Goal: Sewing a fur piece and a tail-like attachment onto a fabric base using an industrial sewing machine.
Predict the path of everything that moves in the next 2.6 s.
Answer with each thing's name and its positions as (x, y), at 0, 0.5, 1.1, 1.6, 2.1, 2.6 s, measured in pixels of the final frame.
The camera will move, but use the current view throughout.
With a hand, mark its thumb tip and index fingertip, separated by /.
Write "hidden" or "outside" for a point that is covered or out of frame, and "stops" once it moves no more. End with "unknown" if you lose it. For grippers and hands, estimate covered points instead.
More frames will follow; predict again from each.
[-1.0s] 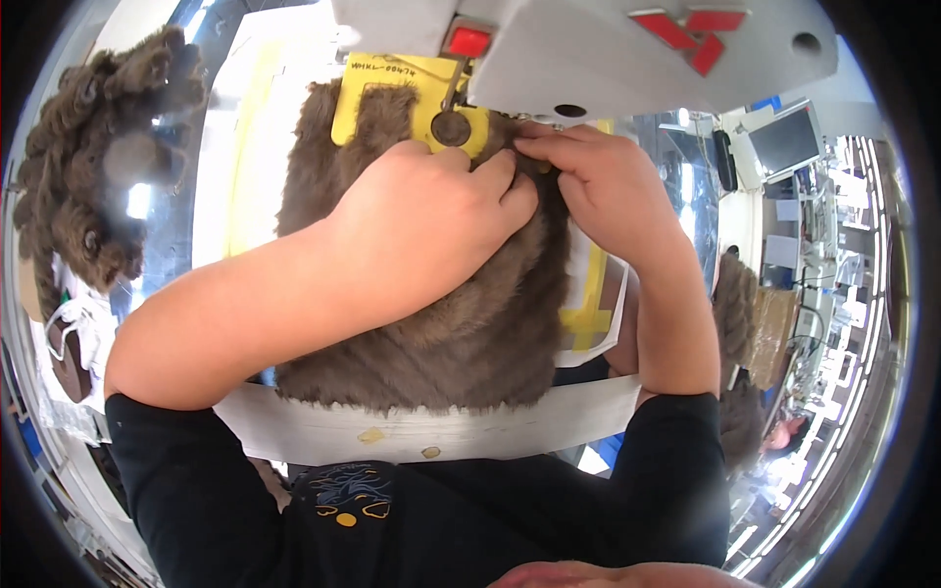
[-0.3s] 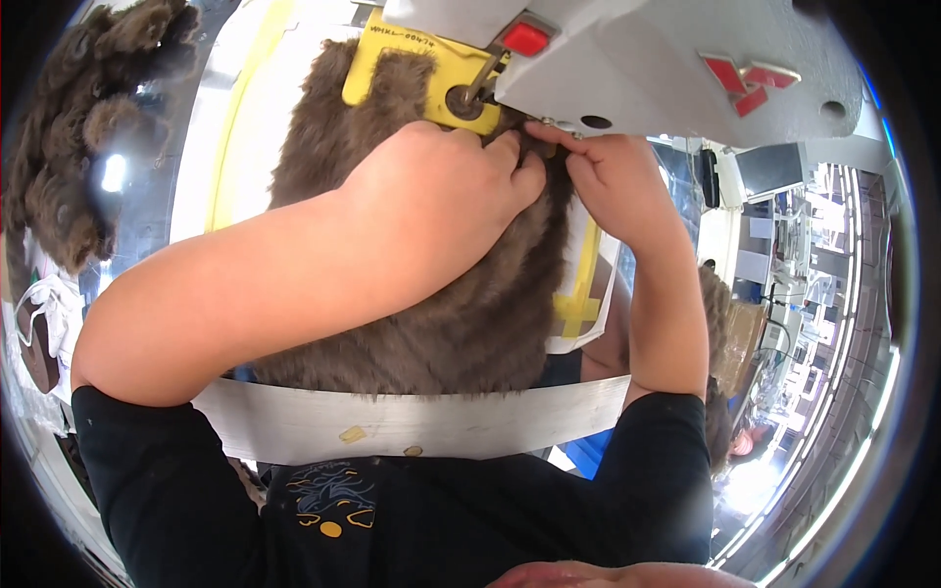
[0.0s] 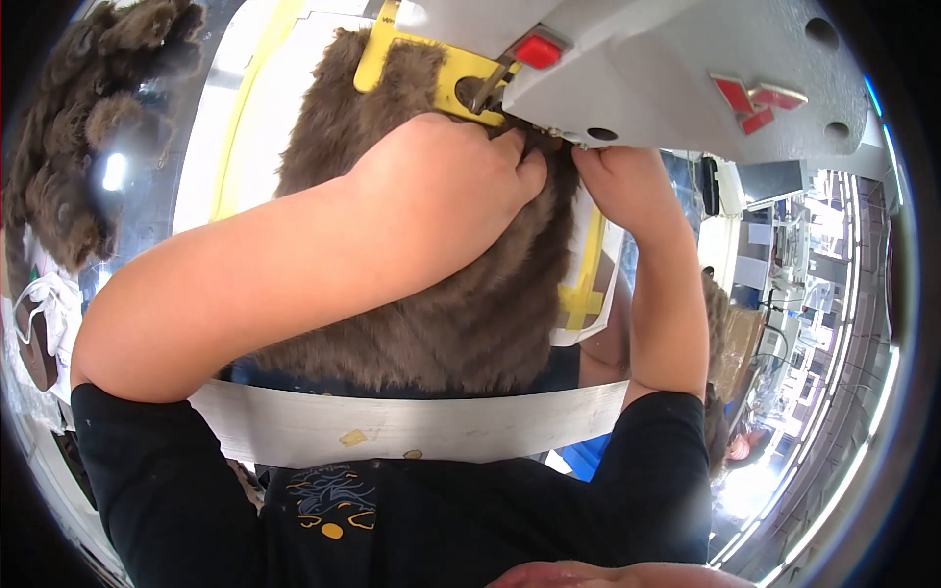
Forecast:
brown fur piece with tail attachment: (434, 243) (410, 243) (432, 244) (438, 253) (439, 266) (452, 271)
left hand: (480, 191)/(519, 149) (451, 182)/(496, 140) (455, 174)/(480, 152) (457, 179)/(469, 164) (443, 215)/(460, 196) (463, 227)/(482, 206)
right hand: (579, 143)/(567, 135) (567, 119)/(559, 99) (548, 184)/(506, 149) (543, 190)/(507, 160) (533, 213)/(508, 192) (547, 217)/(530, 205)

